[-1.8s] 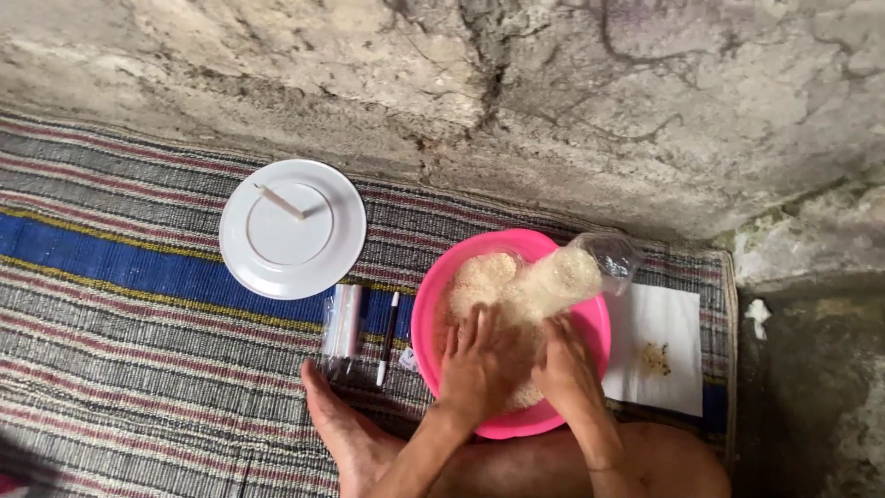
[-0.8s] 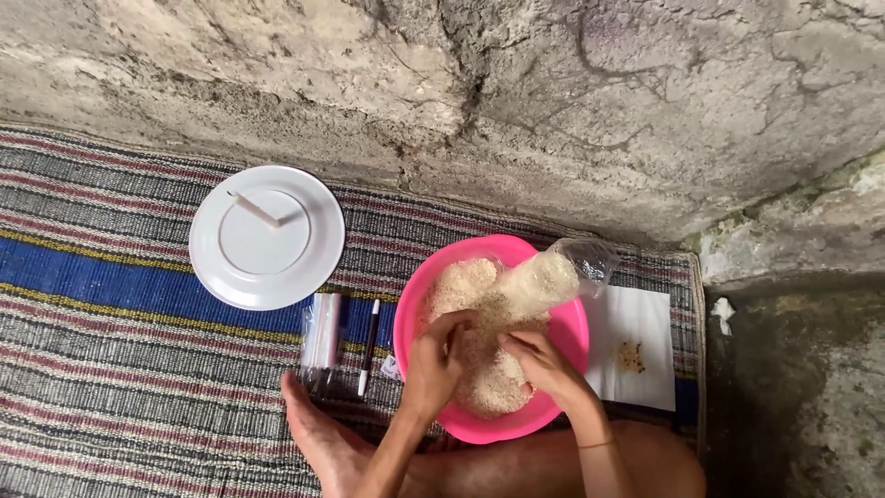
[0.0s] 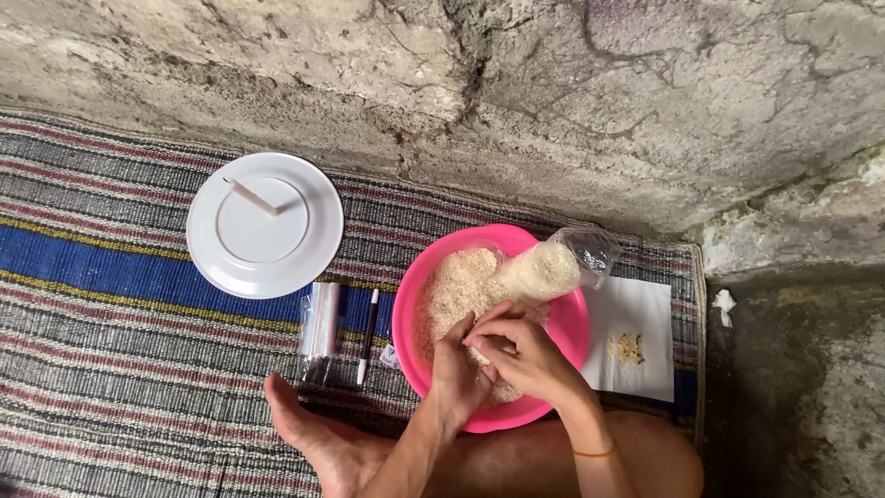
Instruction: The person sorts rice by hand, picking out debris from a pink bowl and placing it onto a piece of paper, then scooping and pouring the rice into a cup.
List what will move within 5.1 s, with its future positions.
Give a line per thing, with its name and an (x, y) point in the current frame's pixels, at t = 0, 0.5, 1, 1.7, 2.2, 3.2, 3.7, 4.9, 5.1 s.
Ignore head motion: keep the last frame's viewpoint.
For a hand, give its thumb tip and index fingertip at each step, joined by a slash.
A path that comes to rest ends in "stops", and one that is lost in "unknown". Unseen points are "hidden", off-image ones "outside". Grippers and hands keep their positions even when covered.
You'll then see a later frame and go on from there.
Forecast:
handful of rice: (477, 354) (465, 347) stops
left hand: (468, 315)/(511, 304) (457, 314)/(479, 308) (456, 316)/(492, 298) stops
right hand: (479, 350)/(468, 345) (508, 352)/(492, 341) (478, 369)/(470, 349) (467, 363)/(464, 353) (478, 355)/(469, 345) (476, 364)/(474, 357) (485, 361)/(480, 349) (488, 387)/(486, 368) (476, 380)/(473, 366)

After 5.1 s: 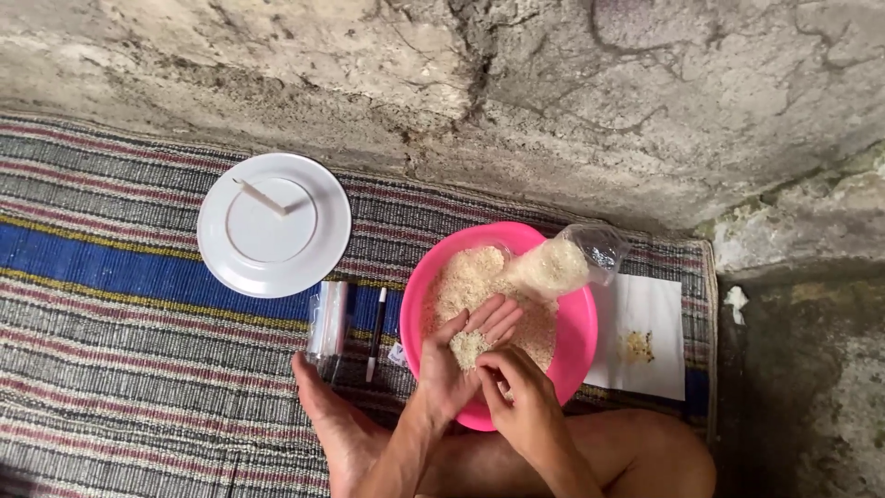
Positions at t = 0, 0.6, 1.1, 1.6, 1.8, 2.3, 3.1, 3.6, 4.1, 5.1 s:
right hand: (482, 377)/(479, 362) (480, 377)/(476, 365) (476, 376)/(475, 369) (474, 377)/(476, 371) (473, 375)/(479, 374) (485, 374)/(483, 366) (527, 352)/(530, 339) (479, 368)/(465, 337) (486, 380)/(458, 358) (463, 363)/(459, 351)

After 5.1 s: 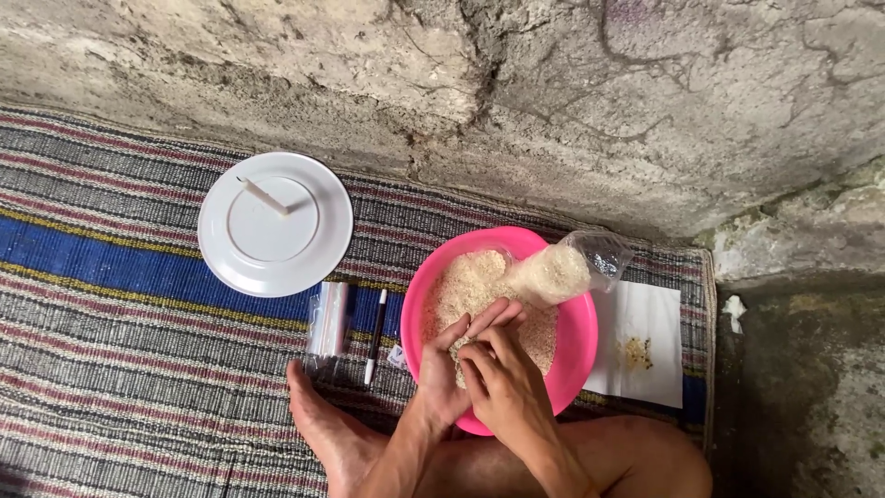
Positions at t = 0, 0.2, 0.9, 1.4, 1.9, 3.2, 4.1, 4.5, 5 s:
right hand: (467, 366)/(464, 354) (469, 362)/(466, 354) (472, 362)/(470, 355) (478, 354)/(472, 348) (473, 365)/(474, 351) (491, 360)/(486, 349) (631, 359)/(636, 345) (492, 367)/(489, 346) (491, 365)/(486, 346)

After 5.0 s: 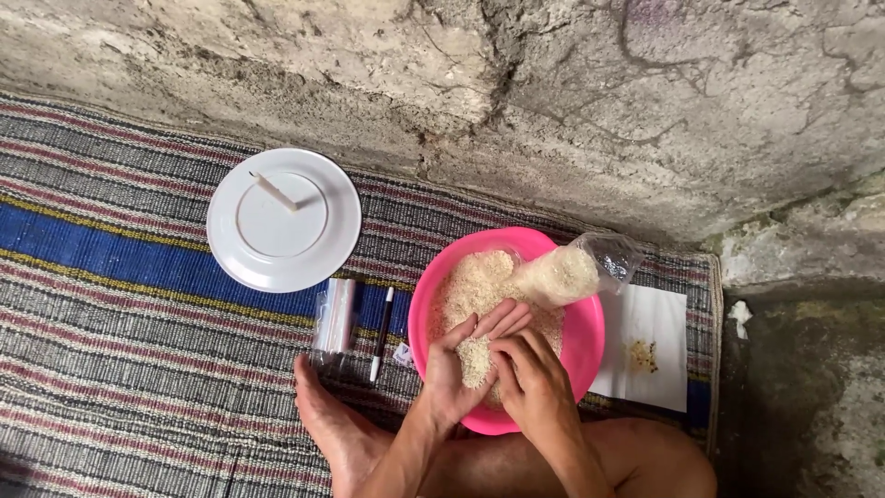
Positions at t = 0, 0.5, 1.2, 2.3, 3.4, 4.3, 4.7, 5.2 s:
right hand: (497, 363)/(493, 344) (650, 349)/(657, 349) (680, 368)/(677, 353) (497, 377)/(483, 349) (493, 356)/(494, 347) (501, 367)/(494, 353) (500, 371)/(498, 354) (544, 356)/(538, 347)

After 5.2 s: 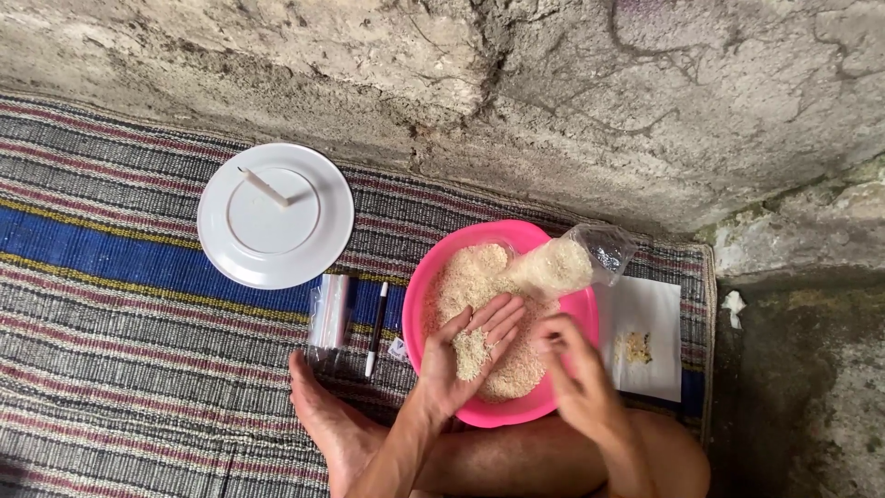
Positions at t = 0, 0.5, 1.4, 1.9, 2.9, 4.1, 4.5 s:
small clear cup: (485, 261) (485, 261) (485, 261) (485, 261) (498, 300) (616, 238) (611, 243)
handful of rice: (470, 353) (473, 325) hidden hidden hidden hidden hidden
left hand: (466, 308)/(506, 294) (459, 286)/(494, 265) (471, 256)/(481, 255) (478, 265)/(494, 247) (467, 319)/(465, 291) (570, 225)/(577, 221) (572, 224)/(576, 219)
right hand: (537, 349)/(531, 340) (632, 349)/(640, 349) (633, 349)/(639, 342) (659, 343)/(660, 334) (490, 326)/(505, 322) (632, 261)/(631, 212) (641, 257)/(625, 213)

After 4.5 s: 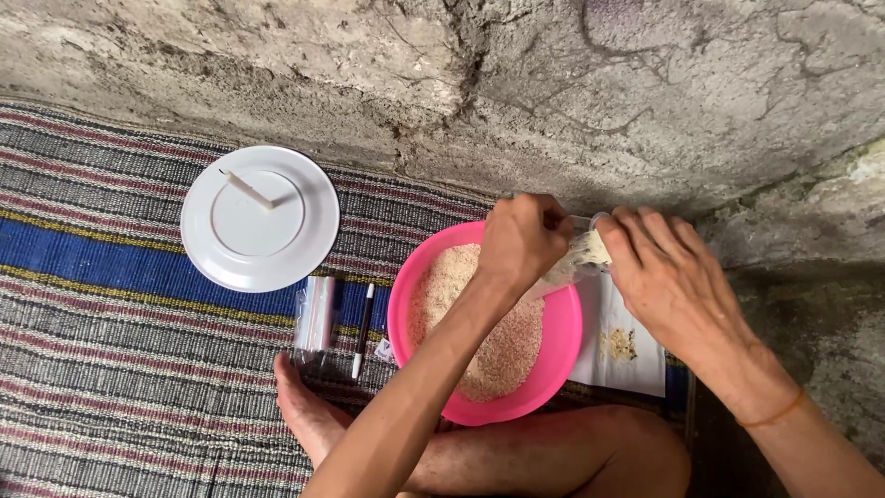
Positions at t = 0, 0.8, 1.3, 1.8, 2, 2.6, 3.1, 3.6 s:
clear plastic bag of rice: (564, 268) (558, 270) (551, 258) (551, 258) (557, 254) (547, 263) (538, 263) (540, 260)
left hand: (558, 226)/(562, 222) (554, 228)/(559, 221) (441, 277)/(476, 211) (511, 278)/(522, 225) (531, 289)/(558, 205) (561, 240)/(558, 226) (553, 240)/(549, 225) (551, 227)/(562, 223)
right hand: (624, 260)/(608, 216) (628, 276)/(581, 220) (501, 345)/(517, 329) (548, 300)/(622, 268) (561, 263)/(578, 248) (601, 259)/(605, 254) (601, 255)/(607, 248) (584, 262)/(591, 252)

